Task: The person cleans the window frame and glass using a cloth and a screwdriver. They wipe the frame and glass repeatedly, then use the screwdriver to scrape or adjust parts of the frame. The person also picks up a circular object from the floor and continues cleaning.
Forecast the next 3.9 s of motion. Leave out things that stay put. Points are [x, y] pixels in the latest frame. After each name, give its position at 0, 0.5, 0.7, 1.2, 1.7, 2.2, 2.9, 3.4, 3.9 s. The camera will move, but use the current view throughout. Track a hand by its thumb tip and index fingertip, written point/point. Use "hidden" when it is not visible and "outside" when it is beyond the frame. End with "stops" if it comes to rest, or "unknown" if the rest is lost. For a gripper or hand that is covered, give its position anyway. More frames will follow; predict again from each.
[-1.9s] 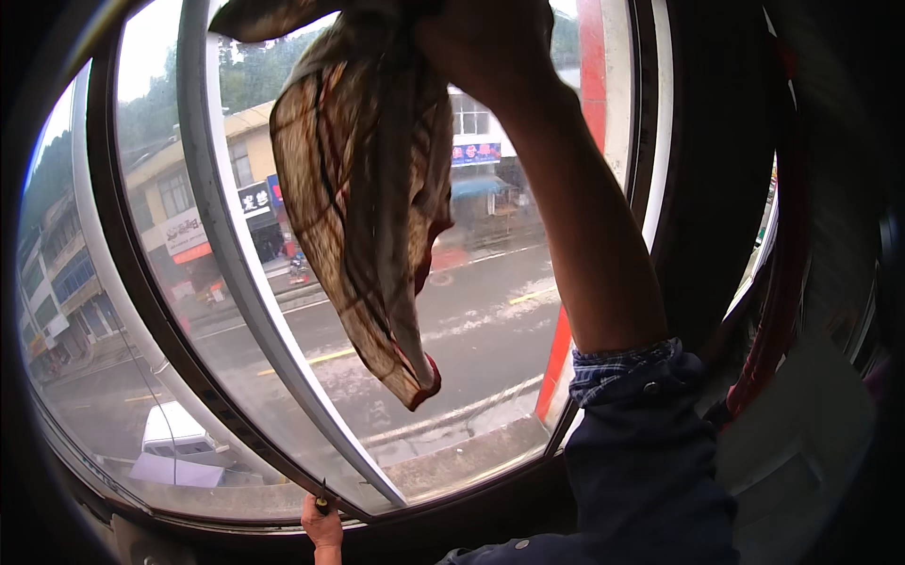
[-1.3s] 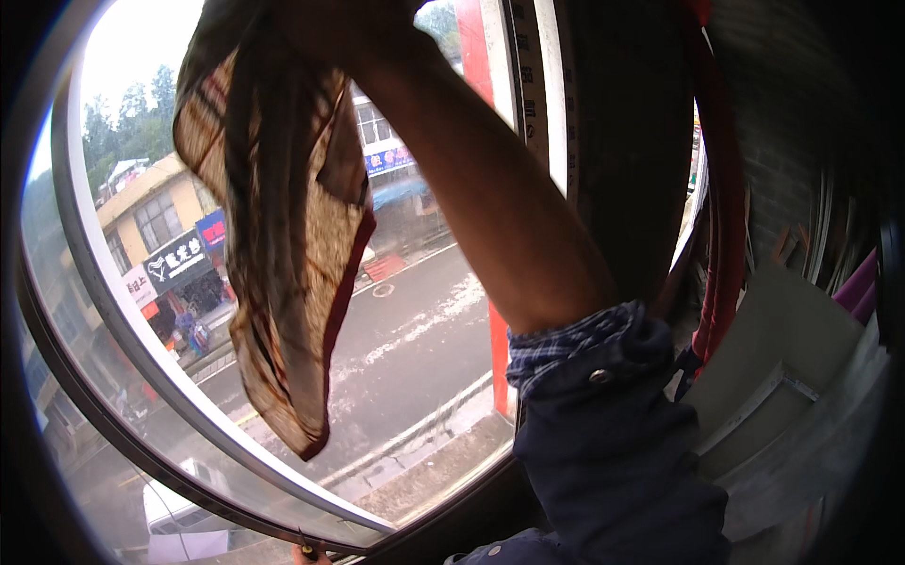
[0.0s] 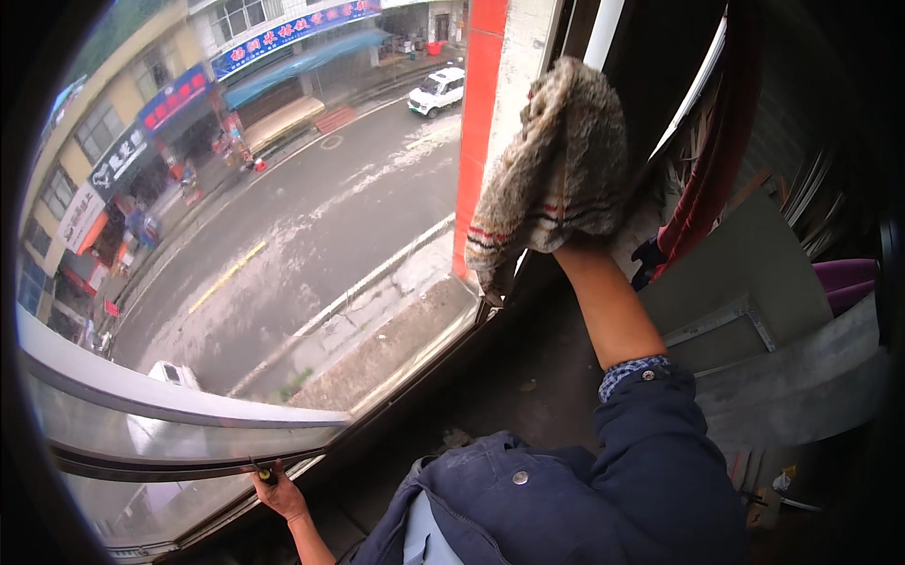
striped beige cloth: [554, 169] [500, 313] [513, 303] [562, 74] [553, 139] [273, 119] [203, 19] hidden hidden
black and yellow screwdriver: [264, 473] [262, 468] [266, 466] [268, 466] [270, 463] [277, 465] [275, 460] [283, 444] [280, 449]
left hand: [274, 461]/[248, 455] [273, 456]/[252, 450] [277, 455]/[255, 450] [278, 454]/[257, 451] [281, 453]/[265, 452] [286, 453]/[271, 455] [281, 455]/[270, 452] [286, 441]/[279, 443] [284, 440]/[277, 444]
right hand: [517, 149]/[530, 111] [482, 287]/[487, 281] [493, 265]/[503, 255] outside [509, 88]/[522, 49] [313, 167]/[262, 75] unknown

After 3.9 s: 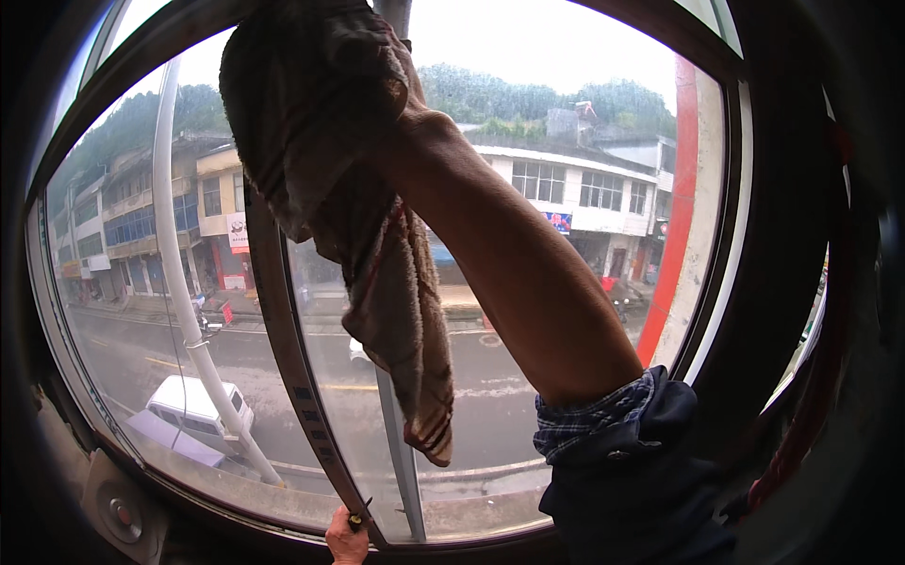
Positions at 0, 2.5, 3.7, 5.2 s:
striped beige cloth: [339, 177] [437, 531] outside [467, 534]
black and yellow screwdriver: [355, 520] [356, 540] outside [350, 533]
left hand: [365, 517]/[356, 515] [364, 541]/[342, 519] outside/[396, 560] [376, 524]/[364, 512]
right hand: [309, 92]/[320, 29] [439, 504]/[415, 508] outside [508, 491]/[469, 491]

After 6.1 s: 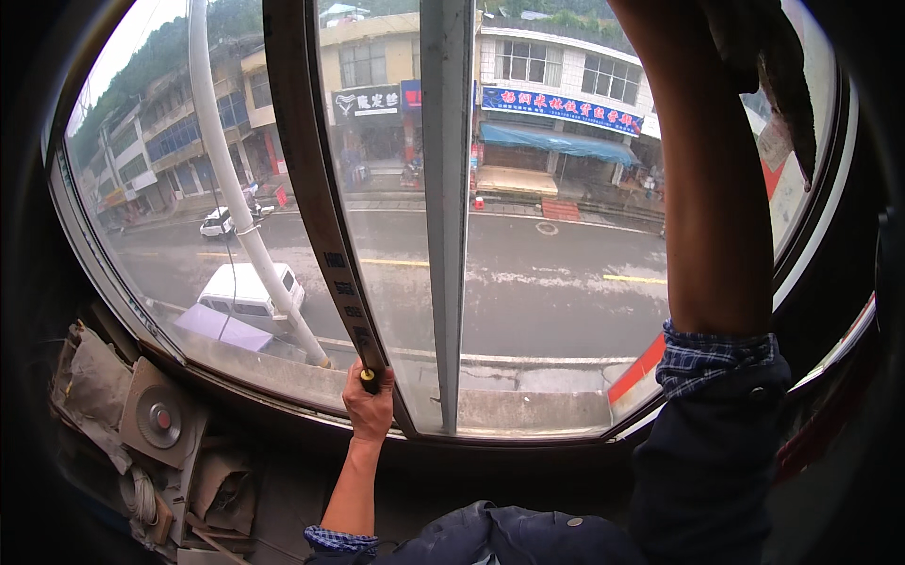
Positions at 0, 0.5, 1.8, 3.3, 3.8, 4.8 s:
striped beige cloth: [771, 64] [521, 334] [726, 305] [629, 434] [646, 415] [610, 423]
black and yellow screwdriver: [368, 376] [358, 376] [321, 358] [315, 369] [320, 363] [361, 421]
left hand: [392, 369]/[377, 359] [388, 369]/[377, 363] [342, 353]/[334, 342] [340, 361]/[337, 356] [348, 358]/[340, 349] [374, 410]/[359, 384]
right hand: [528, 59]/[544, 17] [481, 377]/[476, 351] [690, 293]/[724, 269] [630, 422]/[635, 414] [626, 406]/[644, 396] [600, 425]/[610, 416]

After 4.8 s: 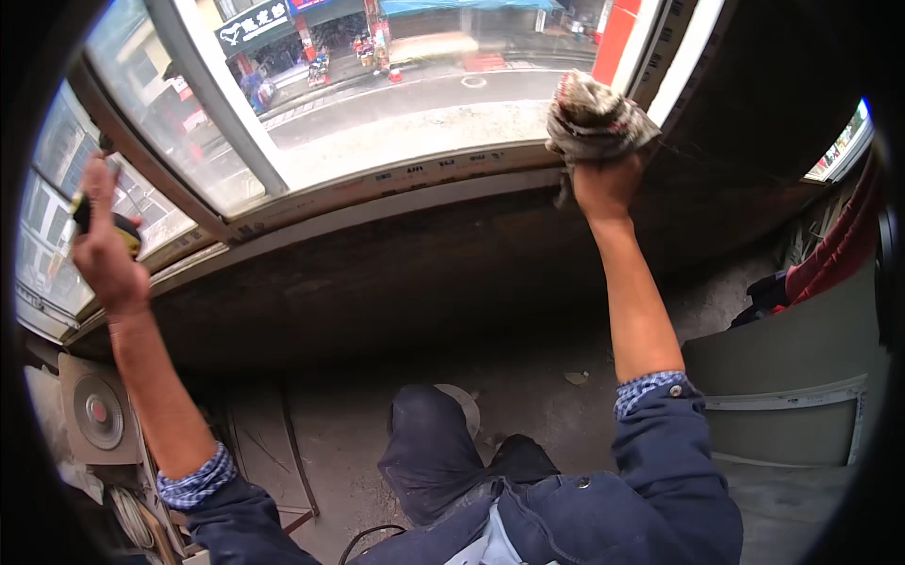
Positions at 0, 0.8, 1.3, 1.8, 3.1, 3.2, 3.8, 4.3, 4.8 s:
striped beige cloth: [594, 124] [566, 175] [547, 115] [395, 147] hidden hidden [236, 2] [255, 226] [278, 203]
black and yellow screwdriver: [102, 223] [207, 364] [205, 233] [231, 191] [247, 257] [248, 286] [253, 300] [231, 327] [238, 339]
left hand: [90, 176]/[96, 162] [231, 361]/[227, 345] [220, 229]/[210, 216] [247, 193]/[237, 191] [255, 257]/[240, 228] [261, 285]/[249, 257] [265, 303]/[265, 277] [243, 327]/[245, 314] [249, 338]/[254, 329]
right hand: [577, 129]/[589, 113] [562, 160]/[560, 141] [562, 115]/[567, 92] [350, 145]/[355, 114] unknown

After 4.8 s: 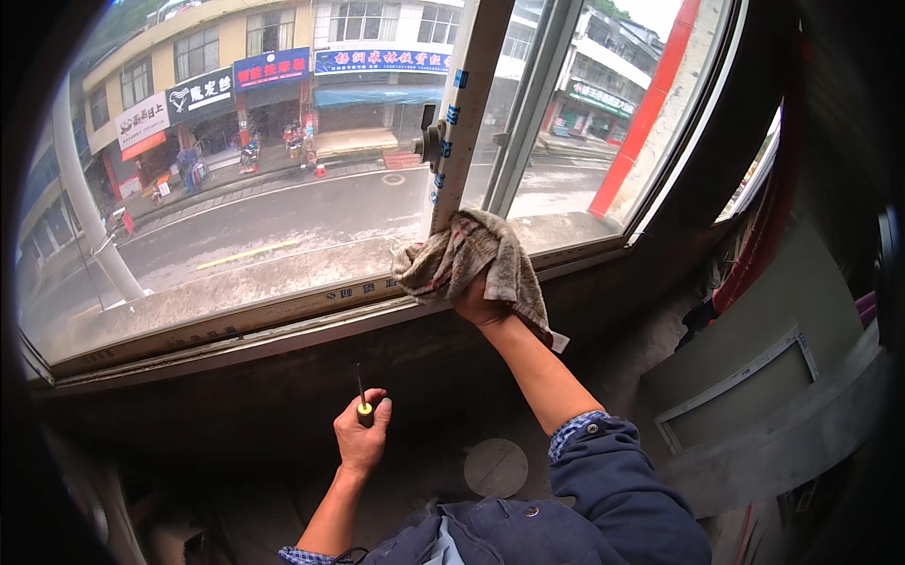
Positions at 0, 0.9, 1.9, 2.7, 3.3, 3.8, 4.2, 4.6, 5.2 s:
striped beige cloth: [474, 266] [444, 253] [441, 299] [443, 297] [416, 327] [347, 366] [278, 403] [253, 435] [249, 436]
black and yellow screwdriver: [363, 407] [362, 415] [332, 446] [339, 476] [278, 470] [231, 470] [225, 465] [231, 458] [224, 448]
left hand: [388, 401]/[382, 394] [380, 421]/[371, 412] [343, 450]/[336, 442] [350, 478]/[342, 475] [287, 478]/[282, 468] [239, 475]/[239, 467] [237, 471]/[234, 460] [251, 468]/[244, 433] [235, 452]/[231, 439]
right hand: [440, 271]/[455, 230] [414, 258]/[420, 231] [446, 291]/[436, 275] [447, 292]/[440, 275] [427, 314]/[413, 295] [359, 355]/[352, 338] [276, 405]/[273, 391] [252, 442]/[245, 420] [268, 453]/[277, 440]

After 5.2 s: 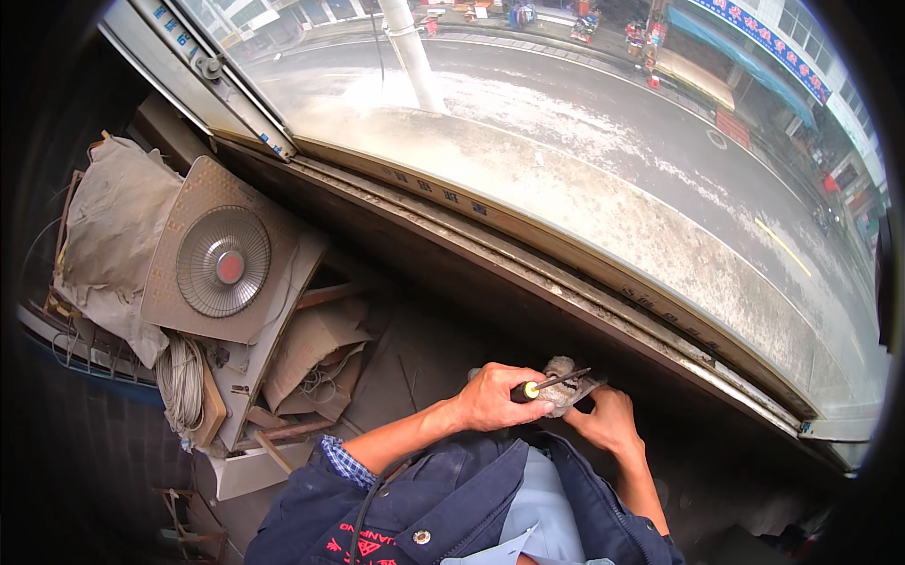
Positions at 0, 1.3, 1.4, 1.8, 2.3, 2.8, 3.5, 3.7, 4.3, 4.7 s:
striped beige cloth: [563, 384] [552, 393] [518, 402] [561, 434] [527, 441] [509, 424] [458, 387] [431, 372] [392, 361] [409, 358]
black and yellow screwdriver: [533, 388] [603, 402] [594, 406] [626, 424] [549, 439] [528, 414] [484, 372] [454, 365] [407, 368] [412, 366]
small yellow-handled scraper: hidden hidden hidden hidden hidden [237, 369] [237, 369] [237, 369] [235, 380] [267, 348]
left hand: [548, 408]/[548, 384] [542, 426]/[545, 402] [523, 417]/[524, 398] [536, 423]/[543, 412] [509, 446]/[526, 427] [395, 451]/[400, 449] [349, 436]/[353, 435] [289, 401]/[293, 400] [247, 379]/[251, 383] [278, 359]/[276, 355]
right hand: [563, 410]/[575, 395] [611, 392]/[604, 391] [612, 382]/[609, 385] [619, 434]/[606, 433] [523, 453]/[531, 431] [518, 437]/[527, 427] [477, 395]/[483, 387] [447, 387]/[456, 382] [401, 385]/[417, 381] [411, 381]/[421, 376]

